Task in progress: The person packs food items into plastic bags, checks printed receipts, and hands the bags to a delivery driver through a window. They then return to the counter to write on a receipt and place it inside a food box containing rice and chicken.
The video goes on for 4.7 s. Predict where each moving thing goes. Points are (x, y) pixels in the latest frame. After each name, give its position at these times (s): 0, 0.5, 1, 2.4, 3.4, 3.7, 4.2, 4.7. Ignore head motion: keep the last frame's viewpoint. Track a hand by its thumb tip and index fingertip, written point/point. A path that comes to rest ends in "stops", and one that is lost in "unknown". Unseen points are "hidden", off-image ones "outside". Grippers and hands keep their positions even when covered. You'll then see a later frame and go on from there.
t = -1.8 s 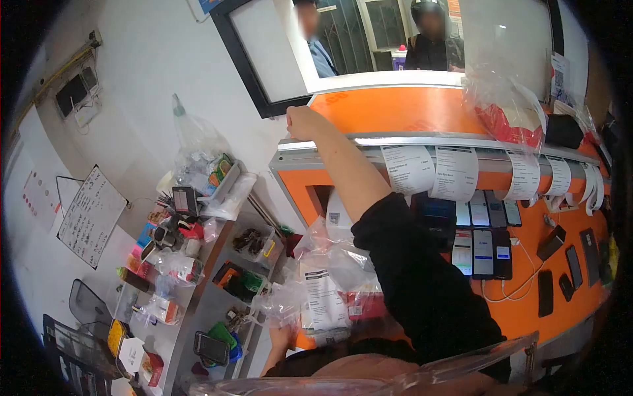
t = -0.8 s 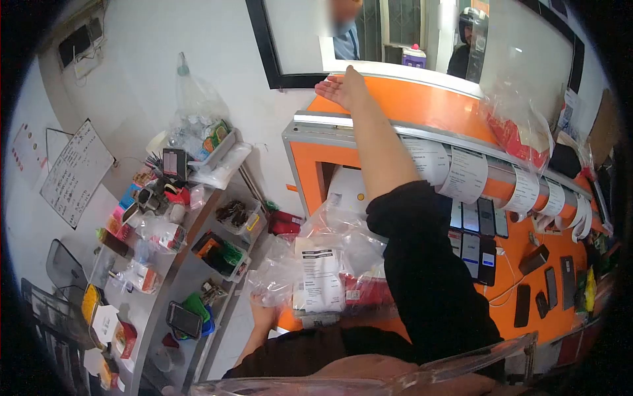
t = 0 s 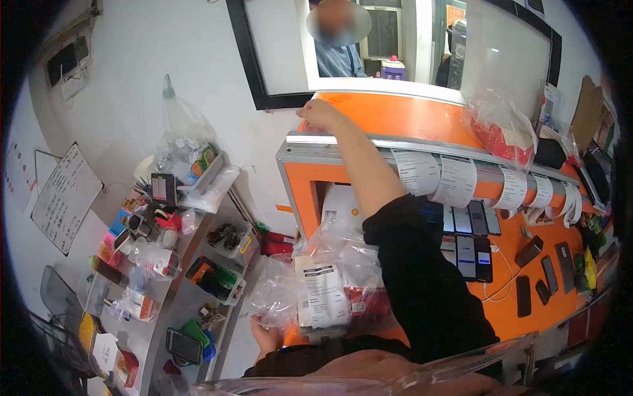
printed order receipt: hidden hidden hidden (134, 344) (125, 356) (122, 353) (123, 335) (144, 300)
printed order receipt: hidden hidden hidden (129, 351) (124, 355) (120, 353) (118, 343) (135, 323)
left hand: (272, 318)/(266, 314) (273, 319)/(270, 316) (275, 319)/(272, 318) (122, 342)/(125, 341) (115, 352)/(115, 353) (111, 347)/(110, 349) (114, 335)/(111, 332) (134, 308)/(137, 312)
right hand: (295, 113)/(302, 119) (299, 107)/(306, 109) (371, 58)/(372, 64) (112, 301)/(117, 300) (119, 304)/(118, 298) (125, 307)/(121, 297) (95, 314)/(90, 307) (123, 281)/(120, 267)

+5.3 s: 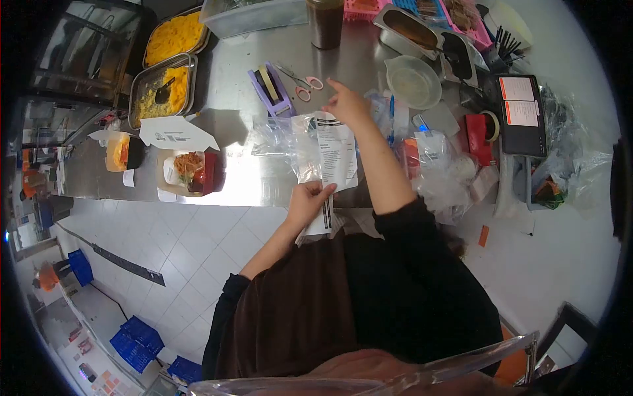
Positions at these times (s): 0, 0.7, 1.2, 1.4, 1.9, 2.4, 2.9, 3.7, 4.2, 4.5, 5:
printed order receipt: (319, 220) (319, 221) (319, 221) (312, 228) (264, 251) (252, 262) (224, 258) (314, 240) (503, 231) (476, 197) (491, 187)
clear bag with red and white box: (435, 166) (435, 166) (435, 166) (435, 166) (435, 166) (435, 166) (435, 166) (435, 166) (435, 166) (430, 158) (424, 159)
left hand: (334, 186)/(331, 195) (335, 189)/(332, 196) (335, 192)/(332, 197) (328, 195)/(326, 199) (258, 222)/(261, 218) (237, 239)/(241, 233) (200, 254)/(197, 240) (303, 248)/(299, 221) (466, 243)/(473, 236) (447, 200)/(444, 195) (452, 202)/(448, 196)
right hand: (323, 110)/(331, 86) (349, 192)/(357, 166) (350, 189)/(362, 161) (355, 187)/(366, 161) (275, 102)/(278, 103) (295, 96)/(302, 86) (293, 108)/(300, 84) (327, 239)/(359, 168) (522, 216)/(552, 189) (501, 193)/(524, 158) (494, 180)/(509, 145)

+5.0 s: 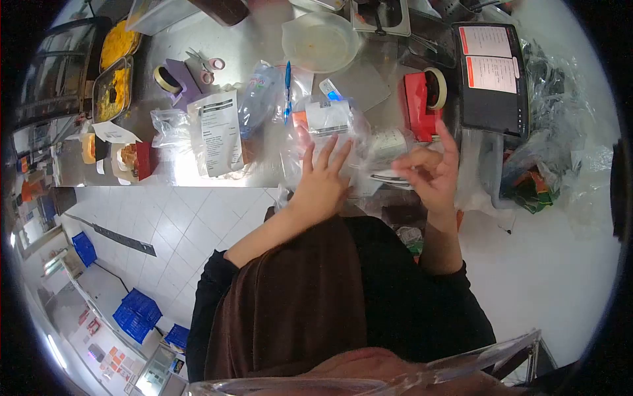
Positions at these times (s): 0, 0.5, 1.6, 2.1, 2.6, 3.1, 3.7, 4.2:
printed order receipt: (390, 178) (344, 160) (343, 156) (341, 155) (340, 155) (337, 153) (341, 157) (343, 146)
clear bag with red and white box: (324, 134) (308, 143) (308, 143) (308, 143) (308, 143) (305, 141) (315, 140) (313, 138)
left hand: (350, 191)/(345, 182) (341, 200)/(334, 192) (338, 205)/(331, 188) (339, 206)/(337, 198) (339, 205)/(338, 195) (335, 207)/(332, 196) (328, 218)/(322, 208) (336, 208)/(354, 199)
right hand: (399, 168)/(433, 115) (341, 104)/(340, 67) (368, 166)/(367, 160) (360, 206)/(355, 208) (349, 202)/(348, 202) (348, 195)/(355, 192) (349, 197)/(352, 204) (363, 191)/(356, 190)

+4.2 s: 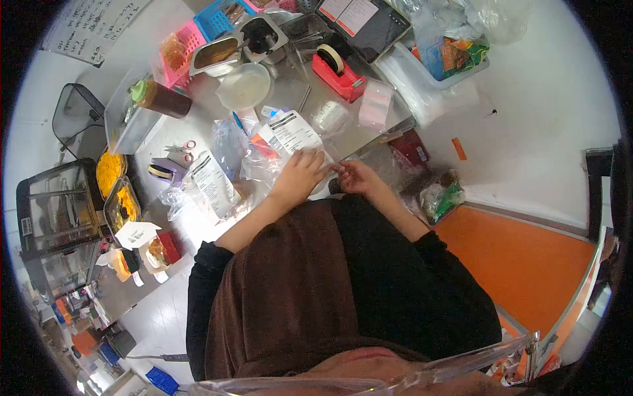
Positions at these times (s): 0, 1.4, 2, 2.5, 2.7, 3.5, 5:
printed order receipt: (214, 184) (214, 184) hidden hidden hidden hidden (174, 206)
printed order receipt: (296, 137) (286, 149) hidden hidden hidden hidden hidden
clear bag with red and white box: (277, 148) (291, 148) hidden hidden hidden (585, 317) hidden
clear bag with orange and white box: (208, 188) (208, 188) hidden hidden hidden hidden (169, 211)
left hand: (317, 179)/(326, 164) (206, 213)/(204, 208) (273, 179)/(276, 174) (377, 164)/(382, 158) (381, 168)/(386, 161) (250, 155)/(245, 147) (139, 207)/(150, 199)
right hand: (340, 163)/(334, 165) (307, 133)/(307, 122) unknown

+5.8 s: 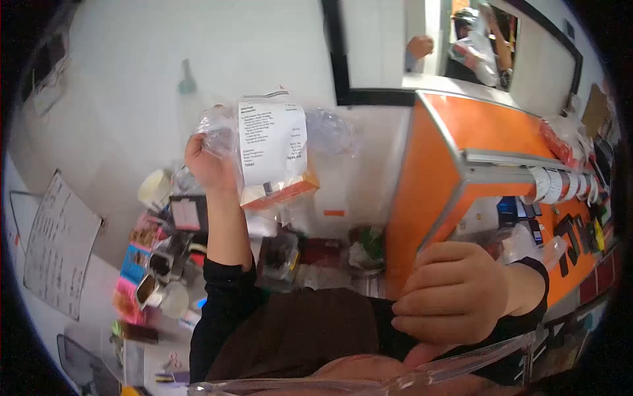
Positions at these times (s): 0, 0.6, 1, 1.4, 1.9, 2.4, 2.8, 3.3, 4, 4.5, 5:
printed order receipt: (272, 141) (436, 64) (481, 79) (480, 87) (486, 82) (501, 65) (501, 65) hidden hidden hidden hidden
clear bag with orange and white box: (275, 158) (427, 84) (466, 95) (462, 104) (467, 101) (461, 99) (461, 99) (461, 99) hidden hidden hidden
clear bag with red printed package: (566, 141) (566, 141) (564, 138) (562, 134) (533, 127) (523, 121) (522, 121) (520, 118) hidden hidden hidden
left hand: (193, 138)/(208, 113) (386, 29)/(394, 24) (446, 45)/(449, 38) (455, 60)/(459, 60) (464, 80)/(451, 51) (512, 135)/(543, 195) (491, 144)/(525, 218) (343, 239)/(445, 272) unknown
right hand: (403, 357)/(404, 319) (553, 152)/(557, 148) (566, 157)/(585, 146) (564, 150)/(580, 141) (541, 146)/(557, 129) (529, 144)/(543, 127) (533, 155)/(543, 132) (516, 126)/(513, 94) outside outside outside

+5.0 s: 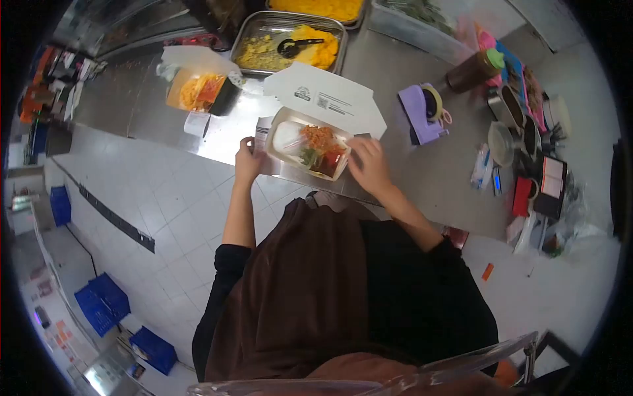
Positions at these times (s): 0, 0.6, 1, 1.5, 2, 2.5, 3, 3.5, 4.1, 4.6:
printed order receipt: (263, 139) (246, 142) (232, 167) (357, 164) (387, 172) stops
blue pen: (485, 166) (485, 166) (485, 166) (485, 166) (484, 166) (425, 192) (400, 192) (411, 195) (392, 198) (393, 204)
small clear packet of red sauce: (332, 157) (320, 161) (312, 164) (318, 161) stops
left hand: (258, 151)/(248, 136) (242, 157)/(214, 134) (225, 173)/(210, 157) (354, 194)/(364, 177) (389, 188)/(394, 165) (389, 194)/(390, 163) stops
right hand: (351, 155)/(351, 145) (308, 164)/(310, 159) (315, 182)/(310, 173) (394, 174)/(411, 161) (476, 172)/(482, 170) (415, 195)/(414, 184) (397, 185)/(393, 191) (408, 187)/(402, 193) (392, 191)/(392, 193) (391, 196)/(389, 199)

